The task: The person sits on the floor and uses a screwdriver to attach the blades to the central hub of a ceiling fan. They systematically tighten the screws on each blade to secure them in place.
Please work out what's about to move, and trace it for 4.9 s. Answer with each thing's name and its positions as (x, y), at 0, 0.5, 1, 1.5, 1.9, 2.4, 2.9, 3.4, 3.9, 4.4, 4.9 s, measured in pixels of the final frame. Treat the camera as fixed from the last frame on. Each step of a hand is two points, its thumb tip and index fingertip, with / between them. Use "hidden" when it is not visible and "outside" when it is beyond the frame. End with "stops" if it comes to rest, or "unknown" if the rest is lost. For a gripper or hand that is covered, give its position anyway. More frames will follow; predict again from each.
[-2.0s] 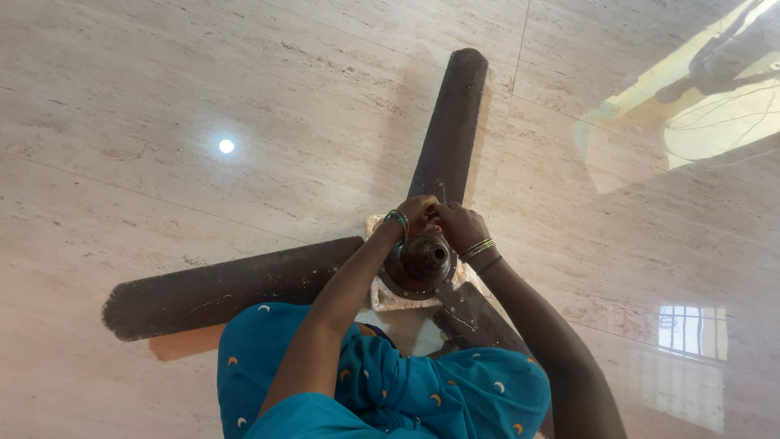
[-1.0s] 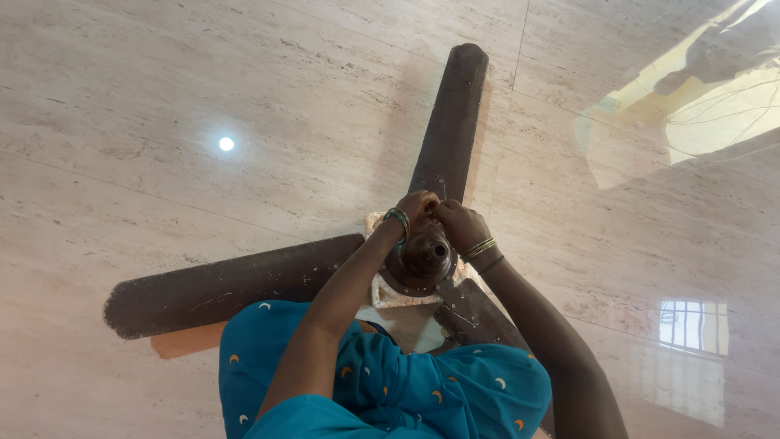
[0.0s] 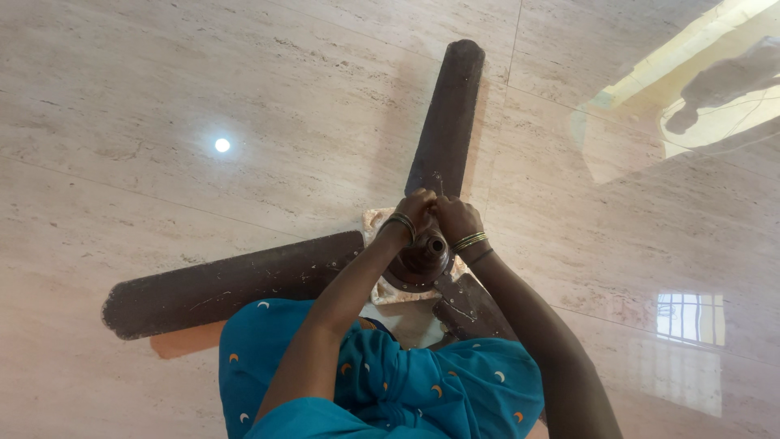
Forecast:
black-handled screwdriver: (433, 204) (433, 202) (432, 206) (430, 204) (441, 208) (545, 281) (440, 279) (441, 275) (456, 267) (465, 272) (478, 298)
left hand: (434, 211)/(432, 206) (435, 210)/(436, 203) (434, 214)/(432, 207) (426, 209)/(434, 205) (418, 215)/(421, 199) (391, 284)/(388, 284) (383, 277)/(380, 278) (386, 275)/(386, 274) (383, 286)/(386, 286) (402, 338)/(398, 333) (410, 349)/(399, 341)
right hand: (434, 210)/(440, 207) (441, 210)/(442, 206) (438, 211)/(446, 204) (430, 204)/(443, 206) (446, 202)/(456, 208) (581, 258)/(556, 254) (436, 288)/(441, 263) (439, 280)/(443, 257) (445, 269)/(453, 264) (454, 274)/(460, 274) (468, 297)/(467, 287)

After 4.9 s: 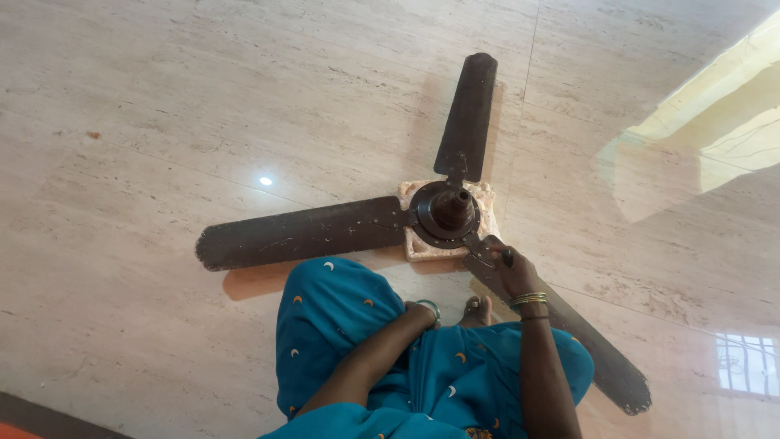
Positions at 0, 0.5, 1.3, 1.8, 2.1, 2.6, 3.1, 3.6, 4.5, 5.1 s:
black-handled screwdriver: (505, 256) (504, 253) (511, 225) (499, 225) (499, 229) (496, 230) (495, 228) stops
left hand: (446, 323)/(436, 319) (445, 311)/(432, 317) (439, 265)/(438, 266) (435, 260)/(432, 266) (432, 260)/(429, 263) (431, 261)/(425, 263) stops
right hand: (495, 254)/(494, 248) (494, 248)/(497, 253) (498, 216)/(520, 221) (487, 218)/(495, 218) (490, 223)/(496, 219) (481, 225)/(498, 230) (478, 223)/(497, 228) (476, 224)/(492, 225) (472, 227)/(484, 226) (478, 231)/(483, 229)

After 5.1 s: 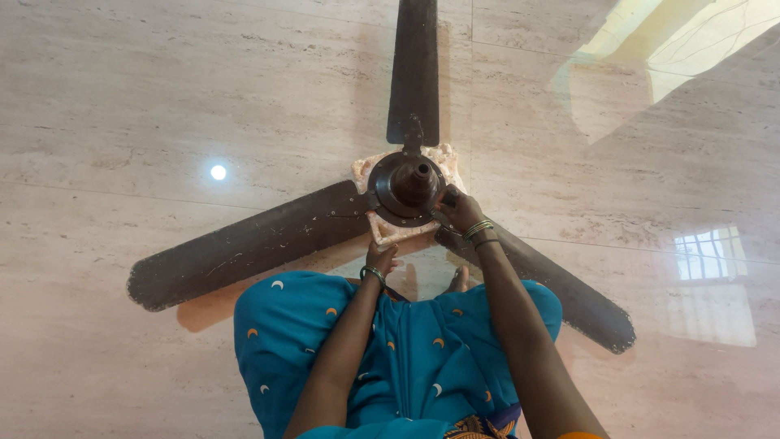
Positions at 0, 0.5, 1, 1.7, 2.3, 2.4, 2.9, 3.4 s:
left hand: (399, 244)/(387, 239) (397, 243)/(385, 238) (398, 243)/(385, 238) (396, 243)/(384, 238) (409, 252)/(405, 226) (422, 265)/(430, 238) (420, 274)/(437, 248) (421, 270)/(430, 242)
right hand: (436, 206)/(441, 202) (438, 199)/(449, 194) (435, 200)/(445, 194) (439, 208)/(439, 202) (445, 196)/(458, 194) (442, 197)/(456, 194) stops

